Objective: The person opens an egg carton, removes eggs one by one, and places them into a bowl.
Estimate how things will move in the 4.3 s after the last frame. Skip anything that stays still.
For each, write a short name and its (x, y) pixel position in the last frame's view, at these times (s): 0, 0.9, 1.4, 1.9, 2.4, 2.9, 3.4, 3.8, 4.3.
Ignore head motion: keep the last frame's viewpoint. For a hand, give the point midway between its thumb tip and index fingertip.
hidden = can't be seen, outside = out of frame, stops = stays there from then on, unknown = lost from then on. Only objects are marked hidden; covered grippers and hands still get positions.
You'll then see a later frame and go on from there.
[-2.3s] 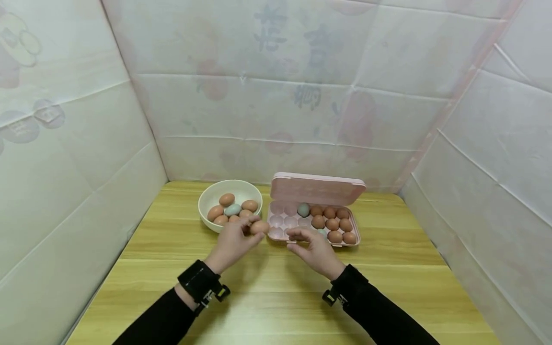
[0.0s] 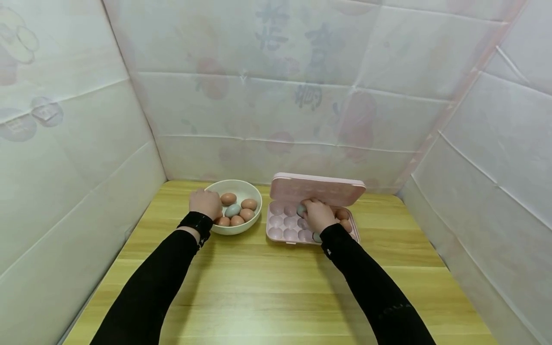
pale blue egg: (302, 210) (300, 210) (303, 210) (306, 216) (292, 230) (288, 236) (287, 238) (281, 234) (249, 199)
left hand: (209, 210) (212, 212) (232, 202) (259, 214) (282, 234) (288, 242) (287, 242) (280, 238) (248, 203)
right hand: (298, 210) (295, 212) (299, 210) (303, 216) (294, 231) (287, 235) (286, 236) (286, 239) (291, 240)

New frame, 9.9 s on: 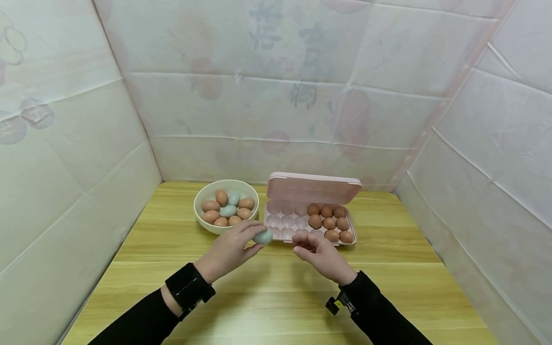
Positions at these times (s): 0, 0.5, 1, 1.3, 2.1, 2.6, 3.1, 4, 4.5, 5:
pale blue egg: (263, 237) (224, 217) (210, 210) (212, 209) (210, 202) (208, 202) (207, 203) stops
brown egg: (315, 221) (315, 221) (315, 221) (315, 221) (313, 220) (312, 220) (312, 220) (308, 222) (291, 235) (285, 240)
left hand: (260, 241) (220, 219) (207, 212) (208, 211) (202, 204) (199, 205) (214, 207) (257, 241) (275, 242) (282, 248)
right hand: (290, 248) (303, 243) (310, 235) (313, 231) (310, 218) (311, 220) (309, 220) (305, 223) (291, 232) (285, 238)

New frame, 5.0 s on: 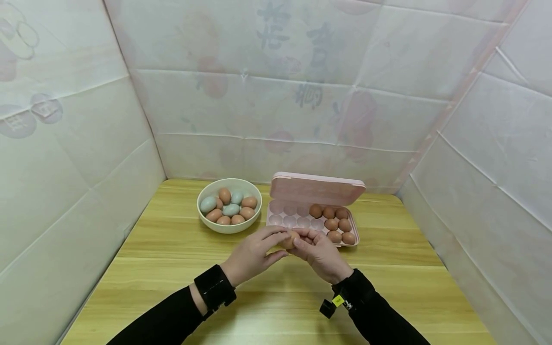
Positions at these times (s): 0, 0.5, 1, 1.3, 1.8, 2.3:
brown egg: (289, 241) (286, 241) (268, 229) (244, 211) (228, 199) hidden
left hand: (285, 248) (282, 247) (264, 233) (241, 215) (226, 201) unknown
right hand: (288, 238) (282, 240) (288, 244) (299, 242) (306, 238) (310, 233)

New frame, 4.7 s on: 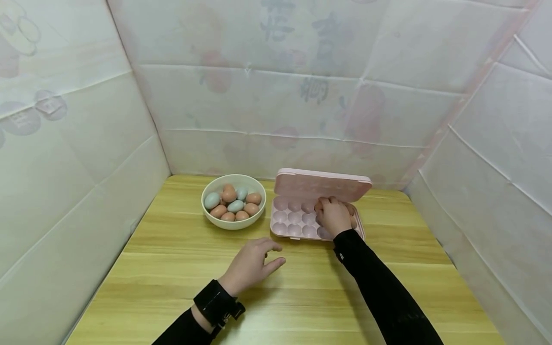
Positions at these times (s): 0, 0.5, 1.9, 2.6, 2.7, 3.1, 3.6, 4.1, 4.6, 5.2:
brown egg: (320, 206) (313, 217) (285, 244) (246, 215) (243, 213) (234, 199) (240, 198) stops
left hand: (279, 258) (277, 251) (281, 249) (241, 218) (237, 215) (232, 199) unknown
right hand: (316, 209) (313, 216) (294, 246) (310, 247) (315, 245) (330, 237) (334, 231) stops

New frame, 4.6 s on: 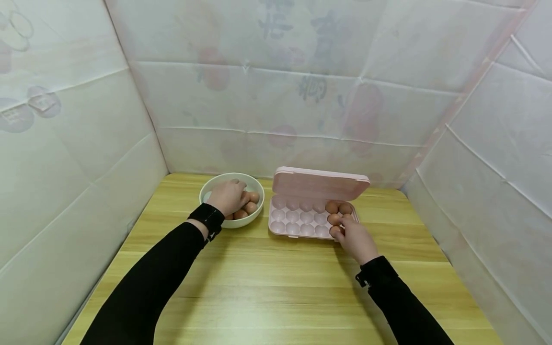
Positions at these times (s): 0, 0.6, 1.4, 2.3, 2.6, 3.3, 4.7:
brown egg: (336, 231) (334, 231) (326, 228) (289, 246) (287, 248) (285, 248) (231, 209)
left hand: (241, 197) (266, 232) (277, 253) (287, 251) (287, 252) (284, 252) (230, 211)
right hand: (333, 229) (332, 230) (327, 225) (289, 242) (288, 244) (289, 245) (311, 249)

